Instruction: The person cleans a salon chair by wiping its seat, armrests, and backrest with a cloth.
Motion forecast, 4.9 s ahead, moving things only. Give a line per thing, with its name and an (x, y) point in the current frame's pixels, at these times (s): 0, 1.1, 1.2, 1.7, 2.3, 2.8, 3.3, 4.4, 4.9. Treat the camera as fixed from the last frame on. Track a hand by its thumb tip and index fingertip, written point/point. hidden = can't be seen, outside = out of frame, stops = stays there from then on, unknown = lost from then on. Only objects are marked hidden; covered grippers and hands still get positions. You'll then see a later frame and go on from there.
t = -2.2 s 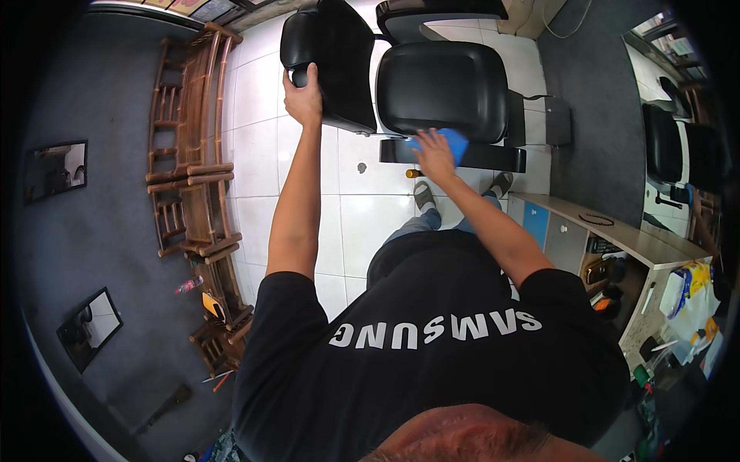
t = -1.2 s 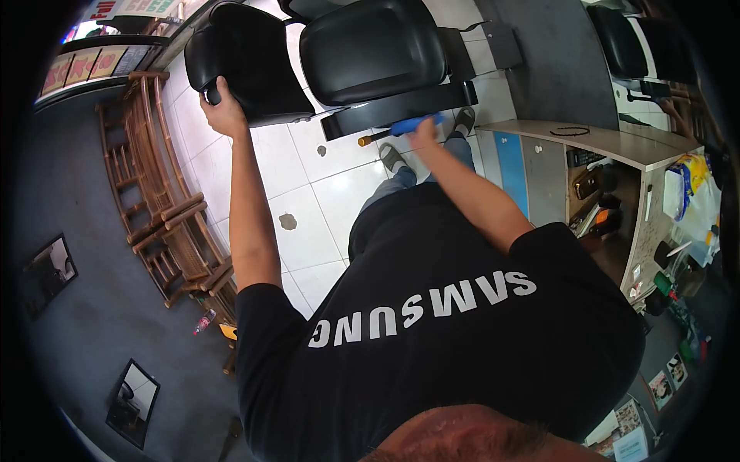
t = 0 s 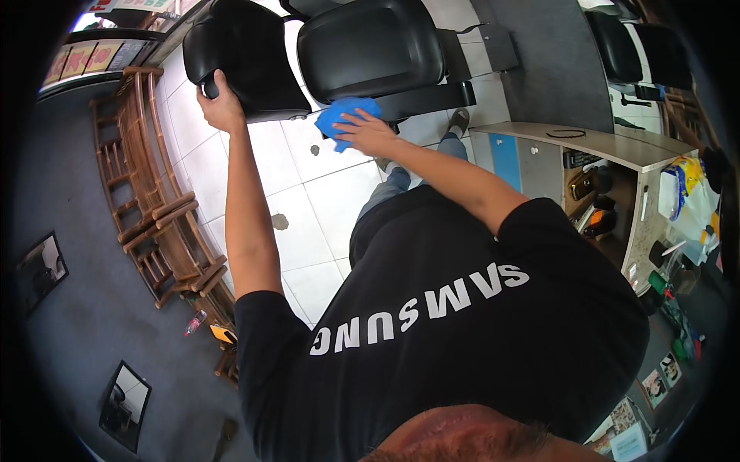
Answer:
blue cleaning cloth: (345, 118) (468, 99) (468, 91) (365, 96) (391, 93) (325, 109) (329, 109) (467, 93) (461, 118)
left hand: (221, 70)/(202, 87) (214, 75)/(204, 88) (213, 79)/(205, 89) (210, 82)/(209, 90) stops
right hand: (353, 144)/(340, 136) (474, 78)/(461, 84) (467, 72)/(457, 81) (346, 102)/(350, 103) (382, 89)/(393, 96) (322, 106)/(329, 113) (324, 109)/(334, 115) (467, 72)/(453, 82) (473, 99)/(458, 102)

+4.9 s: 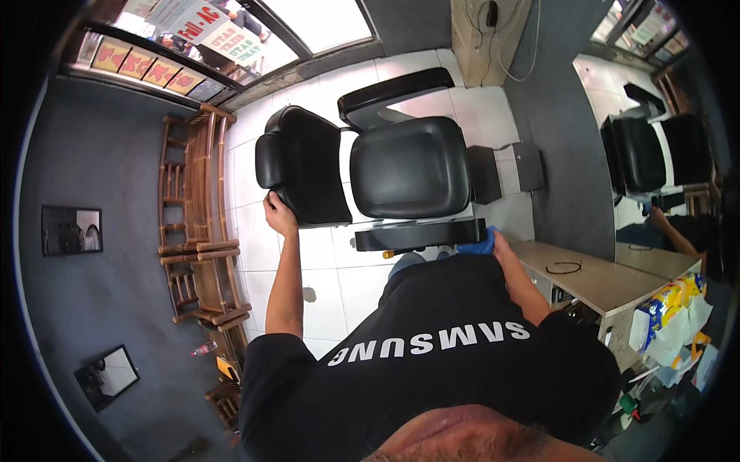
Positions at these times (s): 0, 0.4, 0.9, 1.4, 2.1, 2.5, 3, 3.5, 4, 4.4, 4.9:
blue cleaning cloth: (478, 244) (480, 243) (422, 260) (459, 231) (477, 232) (403, 248) (381, 278) (350, 307) (249, 207) (262, 185) (283, 231)
left hand: (272, 192)/(271, 191) (278, 190)/(271, 195) (278, 195)/(273, 198) (281, 193)/(274, 197) (280, 194)/(275, 195) (278, 194)/(273, 193) (282, 207)/(273, 196) (347, 297)/(360, 291) (246, 208)/(250, 197) (282, 195)/(279, 185) (266, 223)/(275, 219)
right hand: (490, 227)/(477, 229) (493, 229)/(482, 230) (452, 249)/(439, 251) (432, 239)/(444, 228) (456, 230)/(470, 220) (389, 255)/(400, 250) (387, 276)/(386, 279) (352, 298)/(355, 289) (381, 298)/(384, 295) (376, 297)/(375, 295) (376, 292)/(373, 290)

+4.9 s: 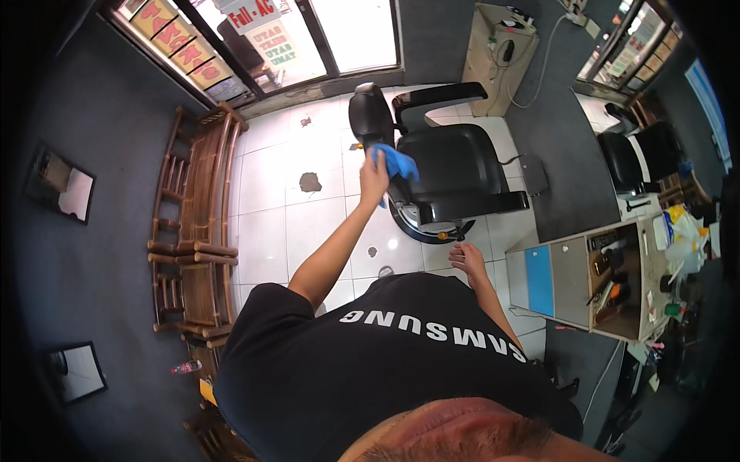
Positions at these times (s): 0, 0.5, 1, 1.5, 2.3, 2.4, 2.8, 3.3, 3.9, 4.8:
blue cleaning cloth: (393, 164) (377, 124) (377, 128) (380, 127) (380, 128) (376, 132) (375, 137) (367, 132) (338, 139) (410, 112)
left hand: (380, 151)/(383, 154) (386, 147)/(385, 134) (382, 152)/(378, 137) (389, 145)/(381, 135) (384, 144)/(379, 136) (380, 152)/(377, 137) (377, 159)/(369, 142) (375, 142)/(361, 130) (349, 145)/(357, 152) (350, 113)/(346, 105)
right hand: (462, 243)/(455, 245) (454, 242)/(448, 246) (466, 246)/(459, 249) (456, 239)/(450, 243) (441, 238)/(436, 242) (446, 238)/(441, 243) (464, 248)/(457, 251) (475, 251)/(468, 254) (480, 250)/(475, 254) (404, 123)/(406, 128)

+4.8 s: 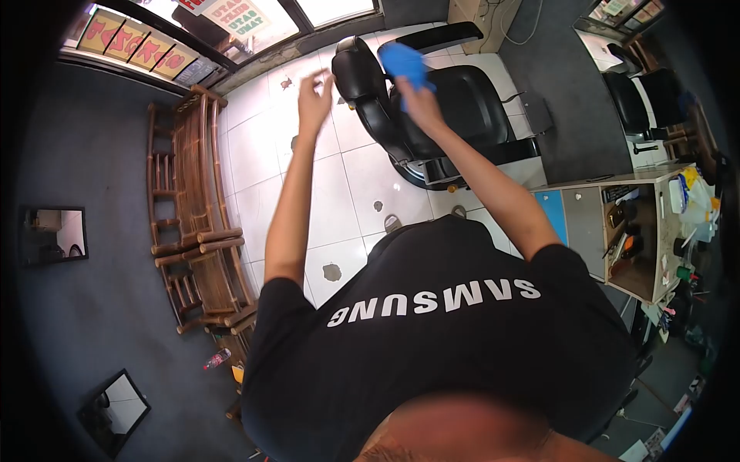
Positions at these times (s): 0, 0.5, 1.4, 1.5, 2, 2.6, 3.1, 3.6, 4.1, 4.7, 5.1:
blue cleaning cloth: (405, 66) (389, 136) (391, 98) (417, 117) (385, 120) (492, 175) (461, 238) (523, 195) (475, 163) (530, 134) (524, 132)
left hand: (333, 78)/(327, 69) (364, 69)/(338, 54) (369, 106)/(345, 95) (374, 108)/(348, 98) (392, 124)/(359, 115) (403, 117)/(359, 102) (375, 94)/(337, 82) (397, 105)/(372, 84) (389, 100)/(367, 76) (387, 91)/(370, 76) (384, 91)/(368, 75)
right hand: (400, 80)/(402, 84) (398, 163)/(388, 152) (395, 111)/(398, 117) (421, 132)/(430, 139) (402, 140)/(397, 119) (483, 183)/(473, 190) (465, 223)/(465, 235) (515, 192)/(514, 200) (489, 178)/(474, 165) (537, 142)/(537, 132) (526, 133)/(527, 136)

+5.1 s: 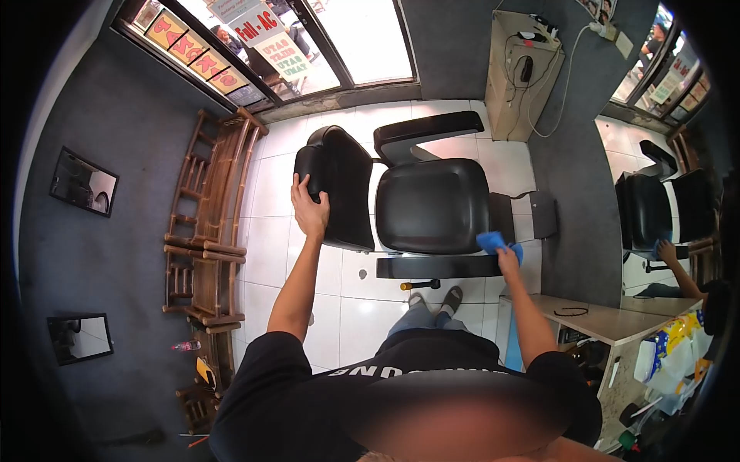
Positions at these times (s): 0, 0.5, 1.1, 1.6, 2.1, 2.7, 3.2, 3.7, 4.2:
blue cleaning cloth: (497, 245) (471, 287) (417, 290) (513, 252) (420, 268) (454, 262) (402, 319) (427, 279) (386, 279)
left hand: (321, 194)/(308, 178) (321, 192)/(308, 175) (322, 192)/(310, 176) (320, 193)/(308, 177) (321, 194)/(309, 177) (317, 199)/(306, 181) (315, 201)/(309, 187) (316, 202)/(311, 190) (315, 202)/(314, 195)
right hand: (497, 247)/(501, 249) (487, 279)/(476, 270) (441, 277)/(428, 274) (504, 253)/(502, 259) (417, 295)/(411, 281) (431, 272)/(445, 259) (416, 307)/(414, 315) (402, 292)/(414, 280) (386, 282)/(385, 289)

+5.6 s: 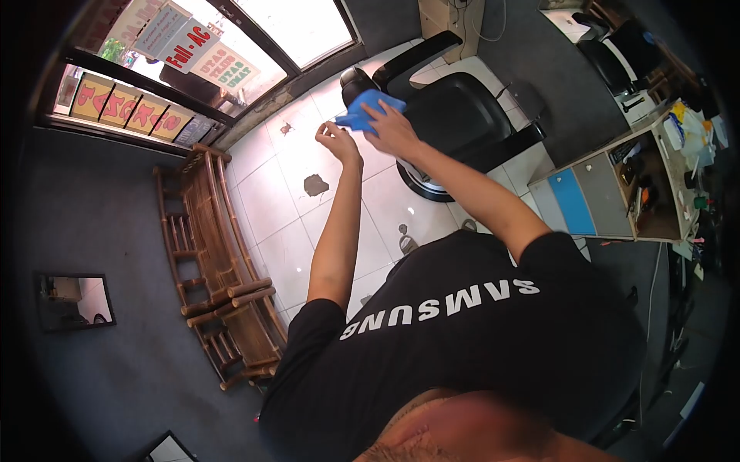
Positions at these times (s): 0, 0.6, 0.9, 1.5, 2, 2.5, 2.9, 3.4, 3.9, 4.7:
blue cleaning cloth: (369, 111) (456, 191) (403, 122) (402, 115) (416, 148) (483, 133) (502, 144) (466, 170) (537, 135) (489, 166)
left hand: (329, 120)/(326, 124) (390, 106)/(372, 89) (387, 105)/(372, 90) (376, 101)/(373, 89) (378, 102)/(372, 90) (384, 103)/(372, 90) (385, 103)/(374, 91) (388, 100)/(377, 89) stops
right hand: (369, 133)/(366, 121) (473, 166)/(462, 173) (410, 133)/(413, 136) (402, 124)/(402, 119) (427, 158)/(424, 151) (483, 142)/(483, 133) (510, 160)/(498, 145) (473, 187)/(459, 181) (548, 145)/(538, 136) (502, 186)/(490, 184)

